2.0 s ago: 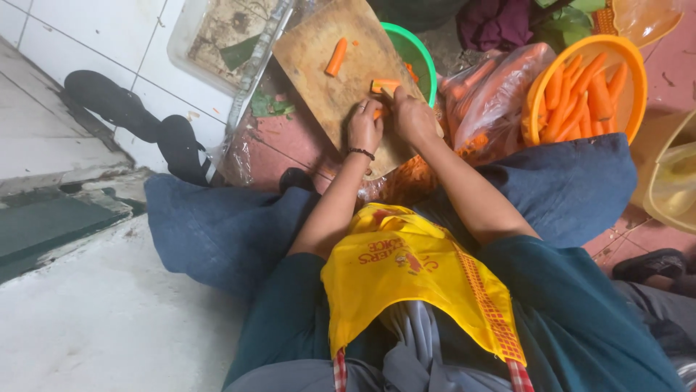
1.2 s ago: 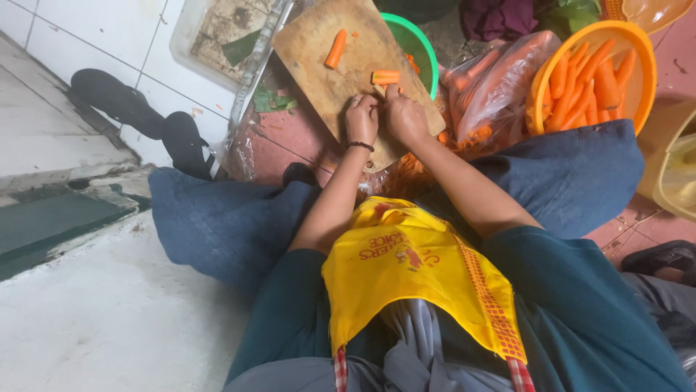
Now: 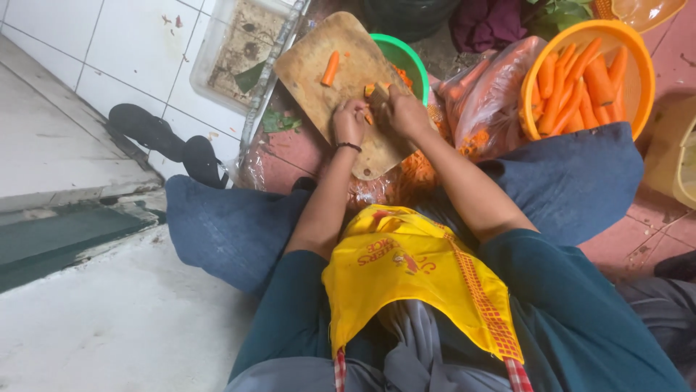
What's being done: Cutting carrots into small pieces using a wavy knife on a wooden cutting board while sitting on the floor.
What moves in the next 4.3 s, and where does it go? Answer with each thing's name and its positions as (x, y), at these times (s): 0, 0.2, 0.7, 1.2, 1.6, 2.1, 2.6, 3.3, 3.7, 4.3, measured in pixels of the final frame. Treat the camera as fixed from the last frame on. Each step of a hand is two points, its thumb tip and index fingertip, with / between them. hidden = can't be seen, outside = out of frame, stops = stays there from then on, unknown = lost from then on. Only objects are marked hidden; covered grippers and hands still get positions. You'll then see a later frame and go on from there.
wavy knife with wooden handle: (380, 98) (386, 114) (382, 103) (371, 96) (364, 100) (368, 97) (362, 101) (379, 102) (371, 97) (369, 101)
ridged carrot slab: (372, 89) (374, 95) (351, 102) (374, 120) (373, 118) (371, 117) (367, 115) stops
small bunch of cut carrot pieces: (368, 117) (369, 110) (371, 84) stops
left hand: (360, 110)/(362, 106) (359, 100)/(369, 91) (341, 93)/(344, 89) (369, 113)/(364, 110) (364, 117)/(365, 113) (364, 111)/(364, 108) (360, 106)/(362, 106) (361, 123)/(361, 110) (366, 121)/(364, 105) (366, 121)/(364, 107)
right hand: (385, 105)/(393, 95) (392, 118)/(393, 107) (386, 109)/(391, 103) (378, 105)/(385, 99) (374, 115)/(377, 102) (372, 105)/(380, 99) (370, 110)/(373, 100) (384, 105)/(391, 96) (374, 105)/(382, 100) (373, 106)/(378, 99)

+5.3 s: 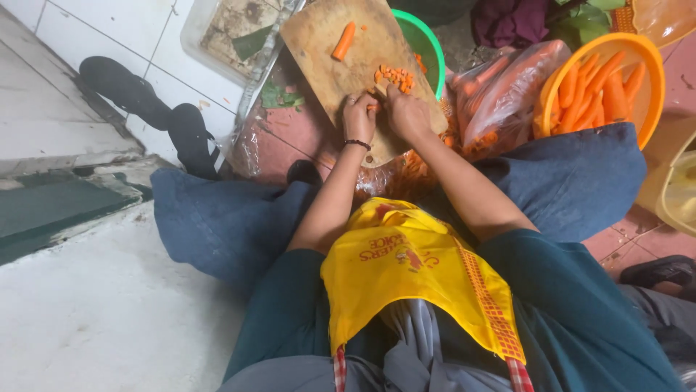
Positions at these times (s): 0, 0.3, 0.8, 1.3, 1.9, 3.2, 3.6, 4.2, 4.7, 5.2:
wavy knife with wooden handle: (381, 91) (377, 96) (381, 95) (430, 94) (486, 79) (393, 100) (382, 92) (388, 101) (375, 96) (396, 86)
long carrot section: (344, 40) (344, 40) (344, 40) (344, 40) (344, 40) (382, 114) (382, 114) (373, 108) (374, 112) (380, 104)
small bunch of cut carrot pieces: (396, 77) (396, 77) (396, 77) (395, 86) (425, 54) hidden hidden hidden hidden hidden
left hand: (372, 109)/(375, 103) (371, 106)/(374, 102) (371, 108)/(371, 102) (398, 110)/(366, 77) (452, 74)/(431, 41) (380, 106)/(376, 96) (377, 107)/(376, 99) (376, 110)/(369, 101) (368, 108)/(369, 101) (379, 109)/(372, 93)
right hand: (390, 104)/(395, 98) (388, 106)/(391, 99) (390, 100)/(398, 96) (434, 86)/(431, 82) (493, 74)/(482, 72) (394, 105)/(406, 98) (385, 100)/(394, 96) (388, 103)/(399, 96) (379, 103)/(387, 99) (394, 92)/(407, 85)

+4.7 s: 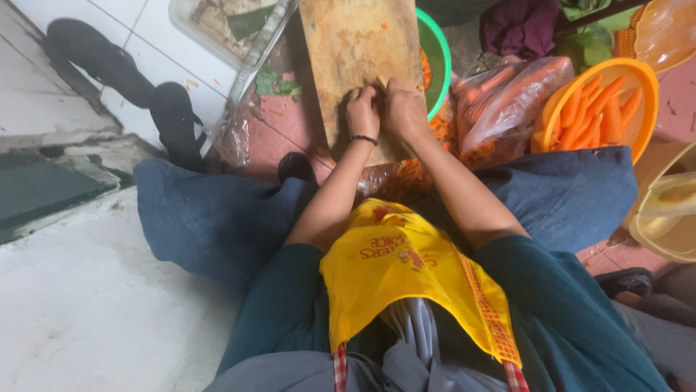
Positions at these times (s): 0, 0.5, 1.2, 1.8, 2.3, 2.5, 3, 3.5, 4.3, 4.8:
wavy knife with wooden handle: (383, 87) (406, 80) (397, 88) (385, 81) (411, 82) (425, 79) (410, 81) (399, 79) (400, 79) (393, 80)
long carrot section: (377, 103) (385, 96) (380, 103) (378, 99) (383, 104) (384, 106) (389, 99) (391, 100) (388, 100) (382, 105)
left hand: (372, 98)/(374, 91) (383, 100)/(378, 83) (380, 102)/(376, 88) (378, 101)/(378, 87) (378, 100)/(381, 85) (378, 105)/(396, 100) (386, 111)/(381, 89) (384, 107)/(383, 96) (382, 103)/(382, 96) (379, 102)/(381, 95)
right hand: (386, 95)/(395, 92) (404, 85)/(417, 80) (396, 91)/(408, 87) (391, 92)/(397, 87) (411, 86)/(423, 81) (426, 83)/(438, 76) (411, 90)/(420, 86) (408, 86)/(412, 83) (401, 89)/(409, 83) (396, 90)/(403, 85)

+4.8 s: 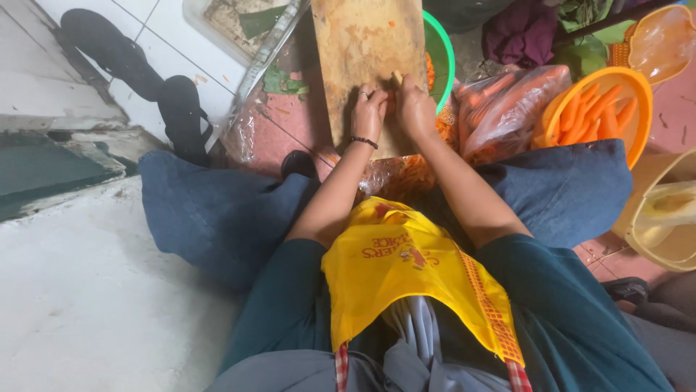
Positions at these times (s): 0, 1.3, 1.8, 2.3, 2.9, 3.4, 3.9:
wavy knife with wooden handle: (397, 82) (389, 82) (382, 86) (384, 104) (376, 90) (404, 76) (370, 52)
left hand: (382, 103)/(385, 96) (375, 102)/(377, 96) (373, 97)/(376, 91) (369, 93)/(369, 91) (369, 97)/(371, 95) (335, 88)/(317, 87) (319, 87)/(307, 90)
right hand: (399, 92)/(407, 86) (387, 92)/(398, 87) (387, 92)/(395, 85) (392, 109)/(399, 101) (386, 100)/(390, 92) (408, 85)/(417, 75) (376, 56)/(385, 48)

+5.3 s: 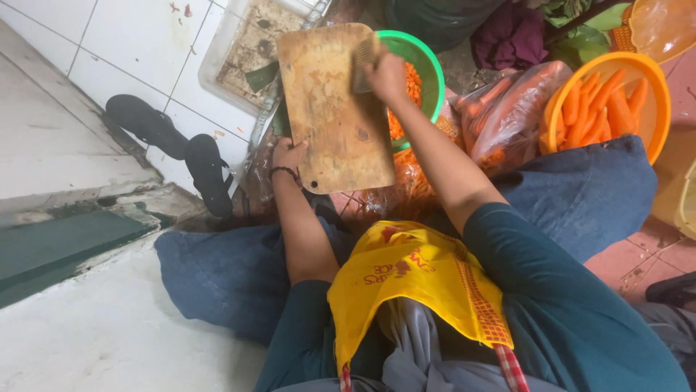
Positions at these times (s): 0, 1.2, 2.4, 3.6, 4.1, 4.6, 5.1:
wooden cutting board: (335, 109) (356, 118) (355, 113) stops
wavy knife with wooden handle: (365, 65) (538, 90) (408, 123) (385, 123) (420, 114) (388, 119) (368, 130)
peeled carrot: hidden hidden (387, 139) (375, 137) (362, 136) (367, 136) (360, 137)
left hand: (306, 142)/(300, 141) (327, 142)/(317, 123) (381, 118)/(392, 117) (375, 147)/(377, 130) (365, 133)/(356, 116) (364, 144)/(362, 131) (361, 141)/(360, 128)
right hand: (368, 67)/(378, 49) (537, 85)/(534, 87) (416, 114)/(425, 97) (390, 135)/(393, 126) (418, 113)/(433, 109) (387, 127)/(398, 120) (374, 138)/(376, 127)

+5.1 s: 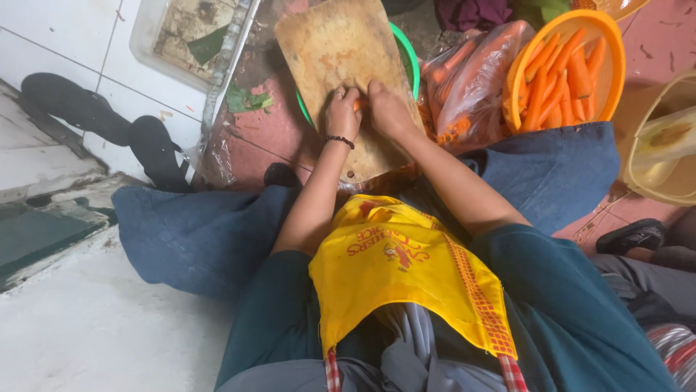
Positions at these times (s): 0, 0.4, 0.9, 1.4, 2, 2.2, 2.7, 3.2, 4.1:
peeled carrot: (357, 105) (359, 100) (351, 104) (354, 106) (370, 113) (370, 112) (369, 109) (365, 109) hidden
left hand: (357, 109)/(357, 95) (362, 111)/(358, 93) (357, 97)/(354, 96) (362, 98)/(359, 97) (363, 110)/(360, 102) (364, 109)/(363, 102) (363, 109)/(362, 105) (359, 108)/(359, 101) (367, 112)/(372, 97)
right hand: (374, 105)/(376, 93) (377, 98)/(384, 91) (375, 102)/(379, 92) (375, 107)/(372, 78) (381, 106)/(381, 93) (382, 111)/(380, 91) (380, 109)/(379, 92) (380, 102)/(388, 89) (385, 104)/(390, 94)

